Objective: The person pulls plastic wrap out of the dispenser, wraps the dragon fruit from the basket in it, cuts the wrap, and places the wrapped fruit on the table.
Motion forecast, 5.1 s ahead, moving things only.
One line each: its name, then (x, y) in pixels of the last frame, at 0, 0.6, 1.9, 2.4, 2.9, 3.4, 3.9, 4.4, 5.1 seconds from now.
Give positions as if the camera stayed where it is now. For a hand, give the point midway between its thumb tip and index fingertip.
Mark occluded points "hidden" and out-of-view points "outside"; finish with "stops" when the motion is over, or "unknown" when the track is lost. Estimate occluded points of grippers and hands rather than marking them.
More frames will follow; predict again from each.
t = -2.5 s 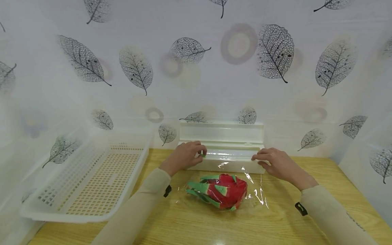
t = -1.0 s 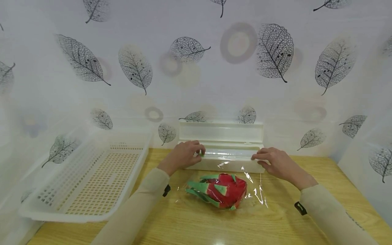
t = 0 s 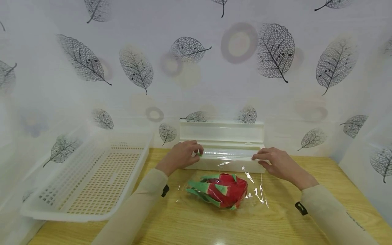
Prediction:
small green slide cutter: (198, 154) (198, 154) (197, 154) (195, 154) (194, 154) (193, 154) (190, 153) (188, 153) (186, 153)
left hand: (200, 157) (200, 157) (198, 157) (196, 157) (196, 157) (195, 157) (190, 156) stops

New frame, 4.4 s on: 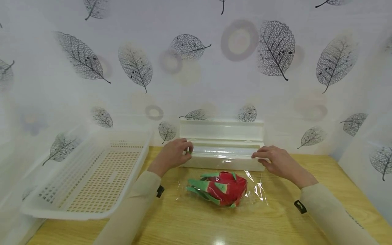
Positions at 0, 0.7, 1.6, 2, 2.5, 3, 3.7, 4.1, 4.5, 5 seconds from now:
small green slide cutter: (188, 152) (186, 152) (185, 151) (184, 152) (183, 152) (182, 152) stops
left hand: (189, 154) (188, 155) (186, 154) (185, 154) (184, 153) (183, 153) stops
right hand: (256, 160) (256, 161) (256, 161) (256, 160) (256, 161) (256, 161) (256, 161) (257, 161) (258, 156) (266, 158)

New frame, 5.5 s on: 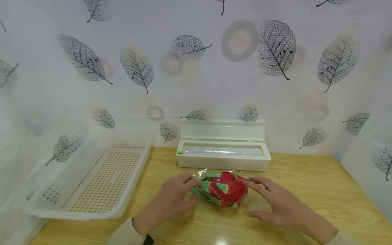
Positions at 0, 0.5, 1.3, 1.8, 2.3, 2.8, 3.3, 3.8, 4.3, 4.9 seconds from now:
red and green dragon fruit: (222, 189) (220, 188) (219, 189) (222, 199) stops
clear plastic wrap sheet: (224, 188) (222, 187) (221, 187) (224, 195) stops
left hand: (199, 193) (202, 187) (190, 172) (194, 176) (193, 174) (194, 175) (195, 182) (197, 178) (196, 176) (210, 176)
right hand: (246, 198) (239, 198) (228, 193) (232, 205) (252, 174) (247, 178) (249, 173) (246, 173) (246, 171) (242, 166)

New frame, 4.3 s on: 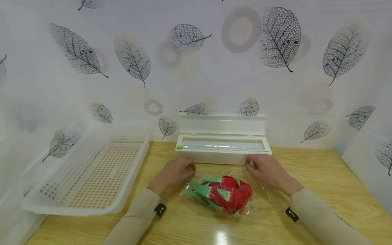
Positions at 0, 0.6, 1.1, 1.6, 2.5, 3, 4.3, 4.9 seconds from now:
left hand: (195, 172) (210, 172) (219, 175) (217, 170) (215, 163) (210, 160) (198, 159) (197, 168)

